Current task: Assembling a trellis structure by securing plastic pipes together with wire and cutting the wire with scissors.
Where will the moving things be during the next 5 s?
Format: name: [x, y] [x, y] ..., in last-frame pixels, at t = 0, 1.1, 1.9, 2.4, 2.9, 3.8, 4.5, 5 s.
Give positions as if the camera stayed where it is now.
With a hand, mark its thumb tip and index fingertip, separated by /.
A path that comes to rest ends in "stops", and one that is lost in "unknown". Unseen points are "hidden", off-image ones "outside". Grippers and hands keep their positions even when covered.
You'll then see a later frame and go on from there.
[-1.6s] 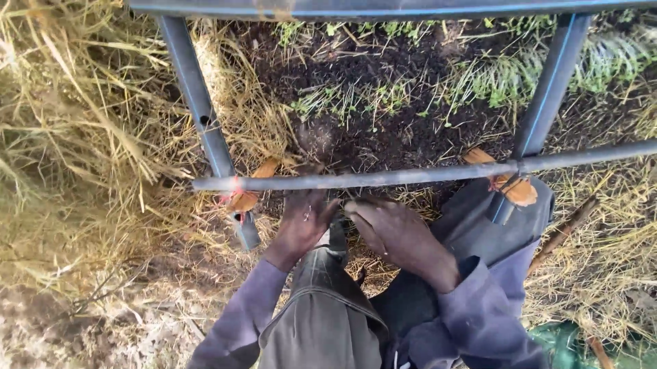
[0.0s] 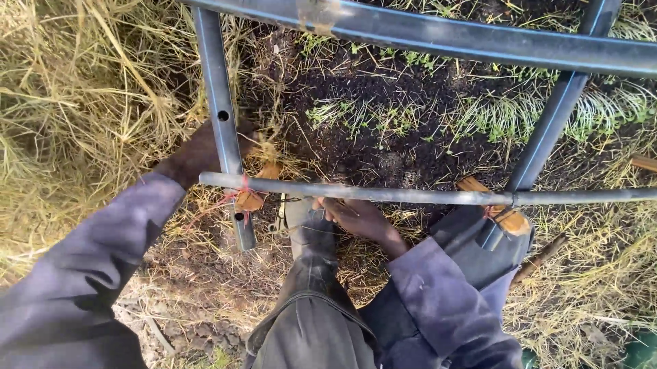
thin twig: [345, 208] [359, 208] [360, 209] [365, 211] [374, 217] [614, 295] [616, 243] hidden
bunch of dry straw: [262, 141] [250, 124] [173, 121] hidden hidden hidden hidden hidden
left hand: [228, 118]/[246, 118] [267, 148]/[274, 125] [177, 135]/[174, 143] [313, 83]/[294, 44] [289, 71]/[280, 72] [183, 125]/[189, 104] [289, 178]/[283, 167] [266, 168]/[257, 158]
right hand: [318, 203]/[318, 215] [350, 197]/[341, 192] [346, 204]/[336, 208] [348, 208]/[345, 190] [356, 208]/[344, 212] [615, 300]/[601, 281] [611, 217]/[592, 215] [606, 214]/[582, 221]

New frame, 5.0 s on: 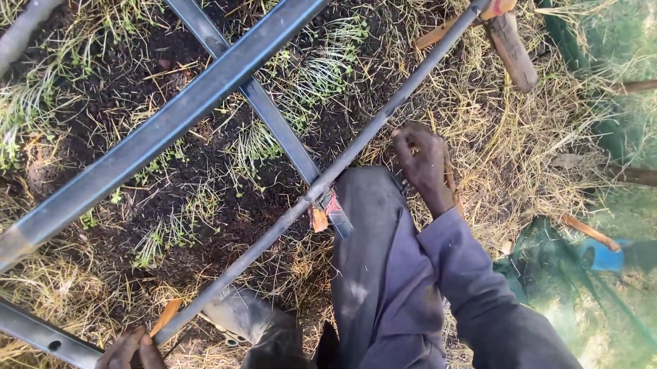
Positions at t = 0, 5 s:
right hand: [397, 134]/[395, 148] [410, 170]/[423, 193]

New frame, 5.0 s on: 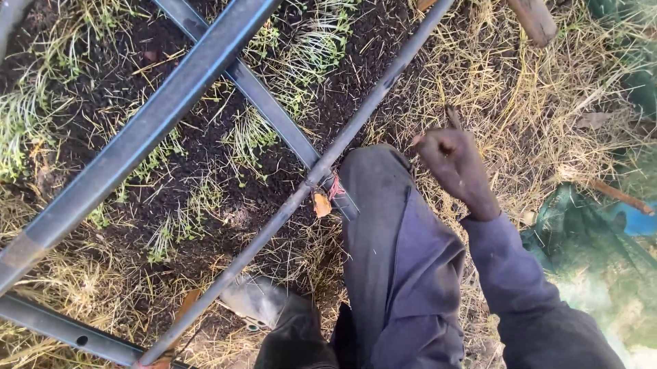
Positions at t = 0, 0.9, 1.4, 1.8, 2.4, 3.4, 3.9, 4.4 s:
right hand: [413, 148]/[428, 172] [350, 151]/[375, 172] [349, 158]/[361, 170] [348, 158]/[368, 174] [349, 156]/[371, 170] [346, 155]/[364, 168] [348, 161]/[367, 176] [349, 160]/[360, 170]

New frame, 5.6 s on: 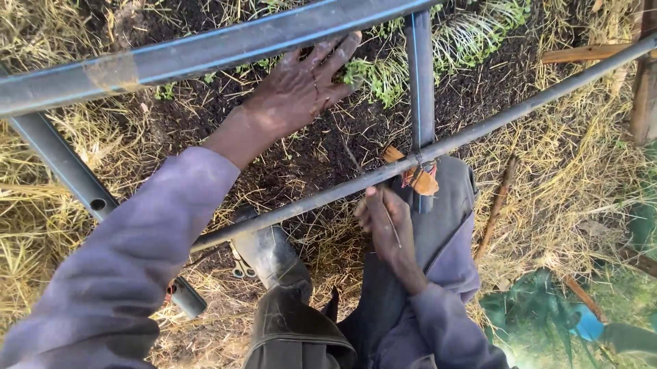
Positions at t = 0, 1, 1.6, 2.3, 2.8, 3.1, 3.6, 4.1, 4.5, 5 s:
thin twig: [374, 190] [370, 148] [365, 155] [368, 176] [357, 178] [346, 164] [345, 178] [333, 162] [321, 187] [315, 164]
left hand: [289, 80]/[363, 79] [308, 85]/[371, 72] [308, 83]/[367, 74] [306, 84]/[362, 76] [298, 91]/[354, 80] [301, 85]/[353, 72] [283, 103]/[323, 110] [274, 101]/[278, 122] [272, 104]/[291, 115] [259, 117]/[286, 122]
right hand: [369, 191]/[357, 212] [371, 160]/[363, 160] [379, 164]/[357, 171] [368, 183]/[355, 194] [355, 183]/[343, 202] [345, 172]/[334, 186] [343, 185]/[332, 195] [329, 168]/[335, 187] [323, 194]/[321, 205] [310, 171]/[311, 190]

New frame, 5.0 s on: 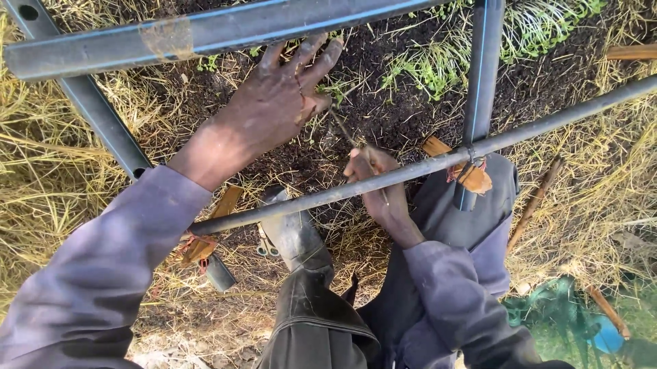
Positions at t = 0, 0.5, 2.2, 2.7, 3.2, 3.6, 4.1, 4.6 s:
thin twig: [359, 154] [369, 169] [367, 179] [395, 200] [465, 252] hidden hidden hidden
left hand: [304, 101]/[330, 108] [296, 117]/[326, 124] [276, 134]/[273, 117] [265, 164]/[312, 153] [311, 269]/[342, 257] [367, 259]/[367, 259] [342, 243]/[342, 250] [475, 290]/[454, 314]
right hand: [354, 161]/[351, 181] [363, 175]/[358, 182] [367, 194]/[368, 202] [385, 204]/[399, 231] [471, 266]/[462, 279] [585, 237]/[560, 227] [537, 214]/[539, 200] [543, 218]/[560, 208]

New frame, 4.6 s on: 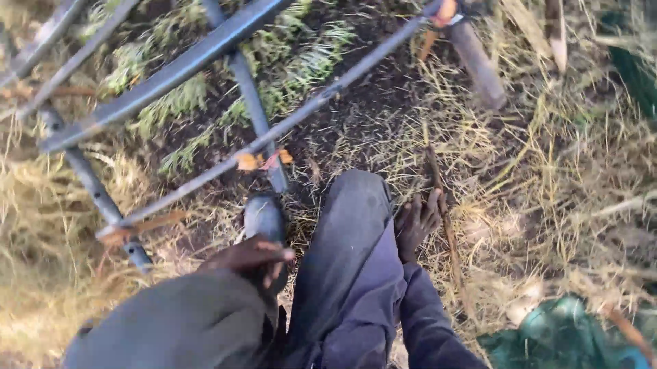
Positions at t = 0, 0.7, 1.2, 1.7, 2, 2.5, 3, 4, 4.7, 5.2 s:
thin twig: hidden hidden hidden hidden hidden hidden hidden [304, 130] [280, 120] [307, 127]
left hand: [289, 253]/[278, 276] [237, 243]/[246, 241] [161, 89]/[152, 85] [189, 78]/[187, 36] [191, 93]/[199, 60] [200, 76]/[206, 90] [193, 87]/[193, 51] [256, 100]/[263, 58] [274, 83]/[271, 54] [268, 85]/[272, 60]
right hand: [408, 202]/[415, 189] [409, 192]/[402, 192] [311, 127]/[311, 130] [370, 121]/[362, 127] [371, 151]/[372, 149] [366, 122]/[357, 132] [358, 123]/[355, 124] [316, 135]/[317, 129] [277, 122]/[275, 125] [302, 135]/[305, 126]

